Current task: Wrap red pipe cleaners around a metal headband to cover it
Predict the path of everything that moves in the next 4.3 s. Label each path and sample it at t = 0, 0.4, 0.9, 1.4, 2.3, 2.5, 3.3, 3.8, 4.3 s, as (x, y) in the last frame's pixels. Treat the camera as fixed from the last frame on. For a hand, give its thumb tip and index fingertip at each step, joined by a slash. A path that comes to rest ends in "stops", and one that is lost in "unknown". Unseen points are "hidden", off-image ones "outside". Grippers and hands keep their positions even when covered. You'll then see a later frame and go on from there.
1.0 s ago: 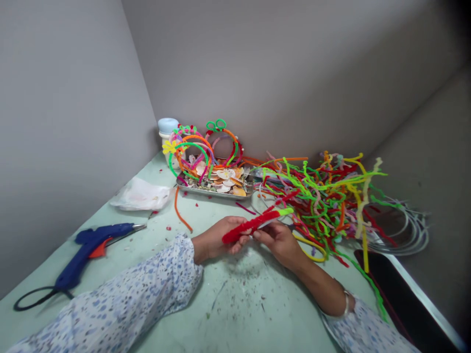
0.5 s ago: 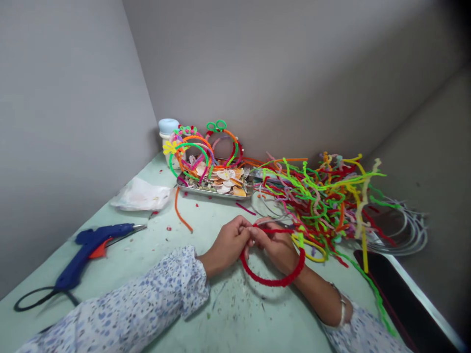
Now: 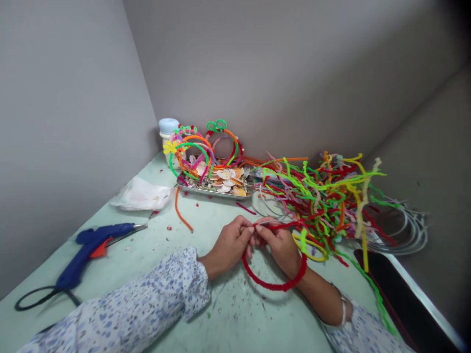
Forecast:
metal headband wrapped in red with a green tip: (270, 285) (267, 284) (261, 274) (253, 257) (221, 215) (219, 213) (217, 215) (253, 260) (260, 278)
red pipe cleaner: (278, 227) (278, 226) (276, 226) (281, 227) (283, 230) (283, 231) (264, 205) (261, 201) (260, 201)
left hand: (254, 228)/(254, 233) (255, 227)/(254, 232) (256, 226)/(253, 231) (257, 229)/(252, 232) (254, 237)/(251, 238) (254, 239)/(252, 240) (255, 228)/(251, 233) stops
right hand: (258, 225)/(256, 229) (258, 225)/(257, 230) (258, 225)/(257, 229) (258, 227)/(259, 234) (260, 232)/(260, 239) (260, 234)/(259, 239) (259, 225)/(258, 228) (256, 227)/(258, 230) (256, 228)/(257, 230)

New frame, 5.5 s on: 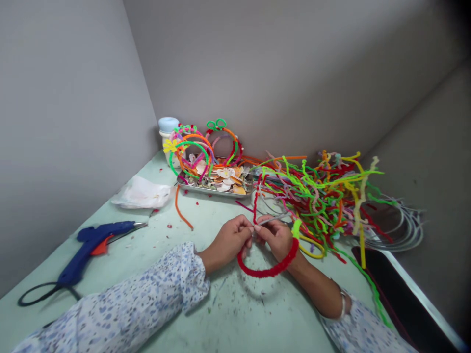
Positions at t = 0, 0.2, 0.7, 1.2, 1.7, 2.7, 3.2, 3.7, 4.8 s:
metal headband wrapped in red with a green tip: (261, 274) (261, 274) (262, 267) (255, 248) (247, 226) (230, 211) (271, 285) (273, 285) (260, 263)
red pipe cleaner: (256, 199) (256, 198) (258, 199) (263, 203) (258, 197) (261, 202) (277, 230) (282, 235) (275, 226)

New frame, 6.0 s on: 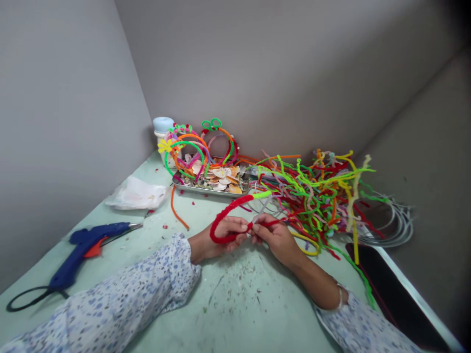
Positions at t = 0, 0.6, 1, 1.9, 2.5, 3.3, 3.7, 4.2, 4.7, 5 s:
metal headband wrapped in red with a green tip: (224, 213) (230, 223) (225, 214) (208, 206) (218, 216) (253, 257) (247, 243) (233, 220) (229, 215) (223, 212)
red pipe cleaner: (274, 223) (274, 222) (274, 222) (275, 223) (258, 202) (250, 198) (248, 198) (248, 197) (247, 201) (253, 201)
left hand: (249, 229)/(249, 232) (248, 226)/(246, 230) (252, 224)/(250, 233) (250, 233)/(250, 238) (250, 218)/(245, 228) (254, 223)/(248, 231) (256, 224)/(250, 233) (253, 224)/(250, 235) stops

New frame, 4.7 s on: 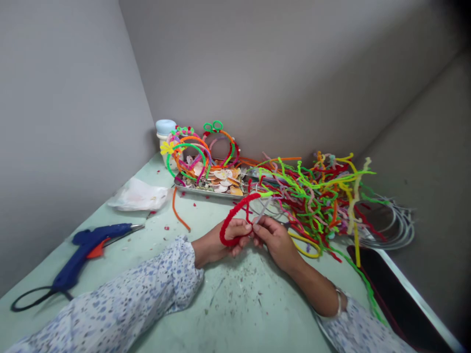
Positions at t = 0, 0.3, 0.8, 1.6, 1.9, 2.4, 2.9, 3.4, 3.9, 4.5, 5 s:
metal headband wrapped in red with a green tip: (230, 217) (224, 214) (223, 211) (226, 213) (261, 263) (269, 288) (266, 283) (264, 275) (257, 252) (263, 278) (261, 273)
red pipe cleaner: (248, 203) (254, 203) (251, 203) (256, 213) (274, 228) (276, 246) (275, 246) (272, 250) (272, 249) (271, 250) (266, 231)

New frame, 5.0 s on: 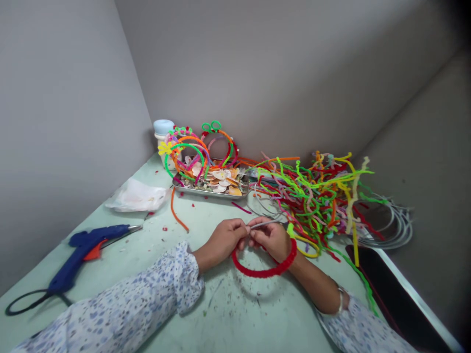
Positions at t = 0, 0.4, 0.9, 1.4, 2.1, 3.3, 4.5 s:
metal headband wrapped in red with a green tip: (260, 274) (255, 255) (248, 230) (241, 222) (228, 207) (242, 237) (232, 221)
red pipe cleaner: (265, 231) (264, 229) hidden hidden hidden (250, 218) (248, 207)
left hand: (250, 229)/(248, 239) (249, 227)/(246, 237) (249, 227)/(250, 235) (249, 226)/(245, 235) (246, 228)/(245, 236) (248, 217)/(243, 226) (249, 220)/(249, 232)
right hand: (249, 232)/(249, 228) (252, 231)/(248, 228) (252, 233)/(248, 234) (251, 233)/(248, 236) (251, 232)/(247, 230) (253, 222)/(250, 226) (253, 224)/(250, 230)

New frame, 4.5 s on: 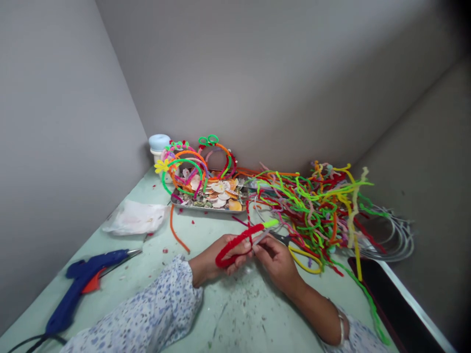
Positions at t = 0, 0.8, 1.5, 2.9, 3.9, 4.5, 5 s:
metal headband wrapped in red with a green tip: (234, 243) (225, 228) (230, 236) (261, 300) (249, 263) (231, 244) (216, 227)
red pipe cleaner: (249, 227) (252, 227) (255, 240) (264, 269) (254, 254) (251, 249) (252, 248)

